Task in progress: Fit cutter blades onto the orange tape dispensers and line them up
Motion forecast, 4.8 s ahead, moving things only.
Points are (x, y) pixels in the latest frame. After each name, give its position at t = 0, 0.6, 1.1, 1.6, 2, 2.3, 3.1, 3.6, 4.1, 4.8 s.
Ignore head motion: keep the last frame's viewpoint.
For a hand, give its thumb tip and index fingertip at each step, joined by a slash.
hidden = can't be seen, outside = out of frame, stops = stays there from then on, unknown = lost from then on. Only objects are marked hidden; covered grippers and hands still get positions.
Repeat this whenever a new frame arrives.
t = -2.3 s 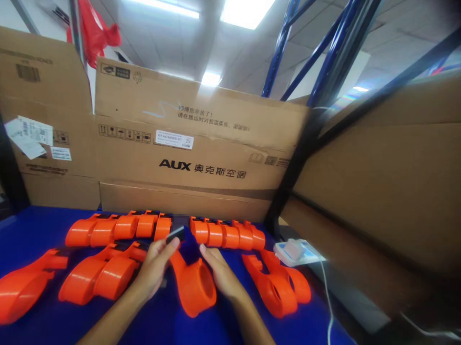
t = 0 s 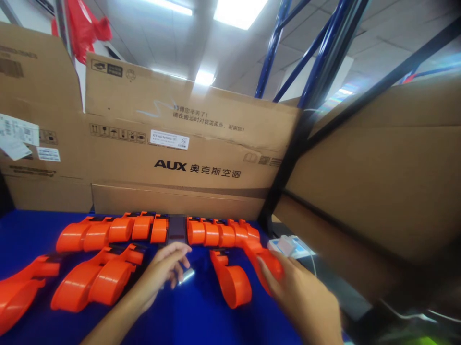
orange tape dispenser: (265, 265) (165, 262) (164, 268) (172, 282) (173, 291) (170, 295) (173, 296) (173, 286) (172, 288) (149, 265)
silver cutter blade: (187, 276) hidden hidden (204, 240) (206, 236) (204, 239) (203, 239) (195, 232) (192, 233) (157, 217)
left hand: (185, 247)/(190, 248) (166, 231)/(176, 237) (165, 231)/(176, 247) (173, 234)/(177, 249) (178, 237)/(180, 249) (176, 237)/(182, 259) (183, 242)/(186, 249) (177, 238)/(179, 248) (179, 238)/(181, 248) (149, 223)/(158, 234)
right hand: (263, 259)/(268, 252) (187, 254)/(184, 238) (193, 279)/(187, 275) (203, 241)/(201, 244) (206, 236)/(202, 235) (207, 237)/(203, 241) (204, 239)/(201, 242) (209, 235)/(206, 236) (205, 239)/(202, 242) (183, 264)/(173, 248)

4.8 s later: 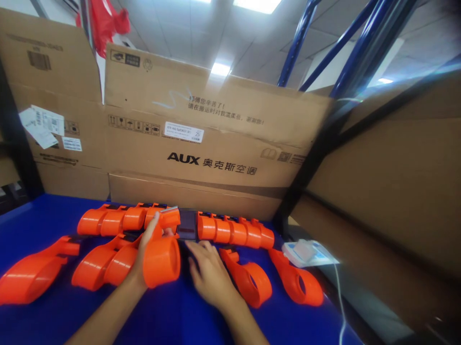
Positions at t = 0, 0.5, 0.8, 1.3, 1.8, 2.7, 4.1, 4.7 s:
orange tape dispenser: (161, 257) (175, 270) (189, 280) (189, 287) (180, 279) (181, 281) (185, 293) (190, 304)
silver cutter blade: (169, 210) (183, 218) (190, 225) (196, 229) (188, 223) (191, 224) (196, 233) hidden
black blade holder: hidden hidden (211, 229) (199, 235) (188, 227) (191, 230) (196, 239) (202, 245)
blue plastic side cover: hidden hidden hidden hidden hidden (199, 257) (208, 253) (211, 254)
left hand: (161, 214)/(169, 227) (177, 221)/(179, 234) (190, 233)/(190, 239) (197, 245)/(199, 238) (187, 239)/(188, 241) (191, 238)/(190, 235) (198, 245)/(194, 234) (204, 255)/(204, 232)
right hand: (193, 258)/(184, 241) (192, 255)/(190, 255) (213, 235)/(215, 225) (207, 242)/(206, 228) (215, 248)/(205, 239) (199, 259)/(191, 253) (205, 250)/(210, 260) (216, 242)/(209, 230)

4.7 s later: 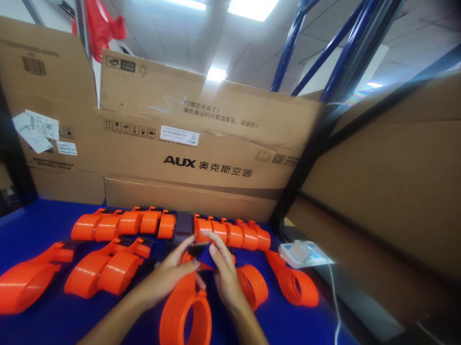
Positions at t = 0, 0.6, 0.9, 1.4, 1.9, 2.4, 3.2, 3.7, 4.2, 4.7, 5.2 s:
orange tape dispenser: (186, 309) (181, 306) (178, 288) (172, 278) (173, 285) (177, 304) (184, 283) (188, 273) (191, 269) (189, 263) (177, 242)
blue plastic side cover: (207, 257) (194, 250) (182, 237) (165, 230) (169, 235) (190, 251) (184, 238) (183, 237) (186, 239) (199, 247) (195, 254)
left hand: (199, 259)/(199, 235) (199, 254)/(203, 240) (184, 239)/(186, 230) (168, 227)/(177, 223) (173, 233)/(179, 222) (194, 250)/(196, 237) (182, 238)/(183, 226) (181, 237)/(178, 222) (182, 237)/(178, 219) (182, 240)/(181, 218) (186, 245)/(179, 226)
right hand: (211, 244)/(204, 232) (200, 247)/(204, 246) (202, 246)/(198, 242) (178, 294)/(172, 287) (201, 257)/(196, 255) (211, 247)/(210, 245) (198, 250)/(197, 243) (201, 247)/(198, 239) (200, 249)/(199, 239) (197, 258)/(205, 232) (194, 262)/(196, 238)

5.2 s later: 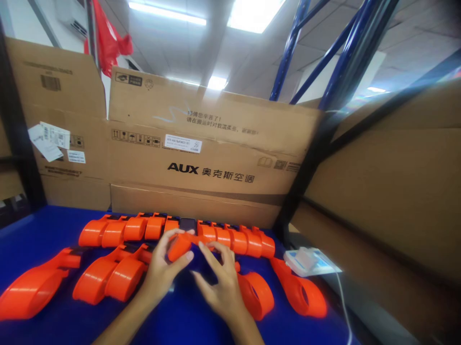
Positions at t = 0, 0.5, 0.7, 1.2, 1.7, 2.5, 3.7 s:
orange tape dispenser: (181, 248) (180, 251) (180, 250) (183, 249) (193, 291) (285, 263) (276, 289)
left hand: (190, 251)/(183, 232) (189, 252)/(181, 236) (189, 251)/(181, 237) (181, 246)/(182, 231) (184, 243)/(185, 237) (174, 237)/(183, 239) (180, 241)/(185, 242)
right hand: (198, 269)/(200, 244) (198, 269)/(200, 244) (198, 269)/(200, 244) (199, 271)/(205, 240) (215, 263)/(203, 254) (286, 265)/(287, 262) (305, 279)/(310, 270)

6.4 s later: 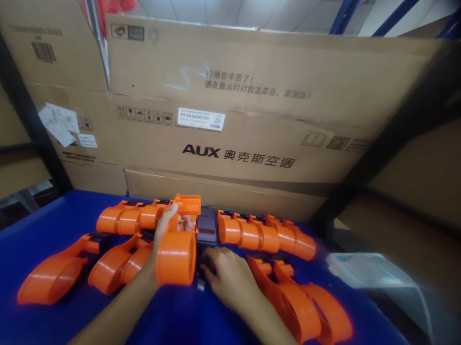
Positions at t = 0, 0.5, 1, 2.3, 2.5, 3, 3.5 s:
orange tape dispenser: (176, 251) (195, 268) (189, 281) (190, 278) (191, 280) (192, 280) (192, 273)
silver cutter blade: (201, 285) hidden hidden (228, 226) (227, 227) (225, 226) (215, 217)
left hand: (175, 200)/(181, 209) (198, 219)/(198, 231) (195, 231)/(195, 235) (195, 230)/(194, 248) (196, 230)/(197, 244) (197, 231)/(196, 248) (195, 224)/(193, 243)
right hand: (209, 263)/(207, 259) (202, 275)/(197, 264) (201, 271)/(199, 272) (234, 228)/(231, 231) (233, 228)/(229, 232) (233, 229)/(229, 232) (231, 229)/(228, 220)

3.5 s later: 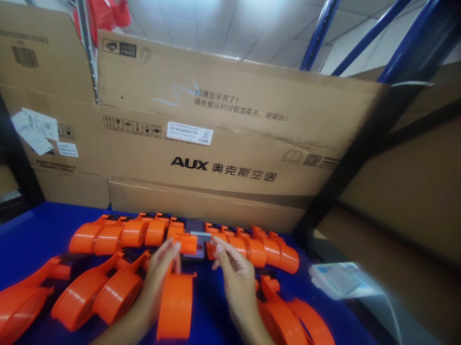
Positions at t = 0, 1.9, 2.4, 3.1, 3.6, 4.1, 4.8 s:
orange tape dispenser: (176, 298) (173, 303) (180, 310) (190, 325) (177, 315) (180, 326) (186, 319)
silver cutter blade: (201, 234) (186, 233) (190, 237) (196, 246) (187, 237) stops
black blade holder: hidden hidden (212, 254) (200, 255) (186, 243) (189, 248) (189, 247)
left hand: (180, 241)/(179, 262) (177, 245)/(172, 261) (184, 249)/(181, 254) (197, 268)/(197, 253) (185, 252)/(182, 261) (189, 259)/(186, 265) (191, 259)/(187, 252)
right hand: (218, 245)/(215, 236) (199, 276)/(195, 273) (211, 257)/(210, 243) (208, 265)/(200, 248) (218, 275)/(216, 280) (224, 320)/(223, 299) (210, 291)/(199, 287)

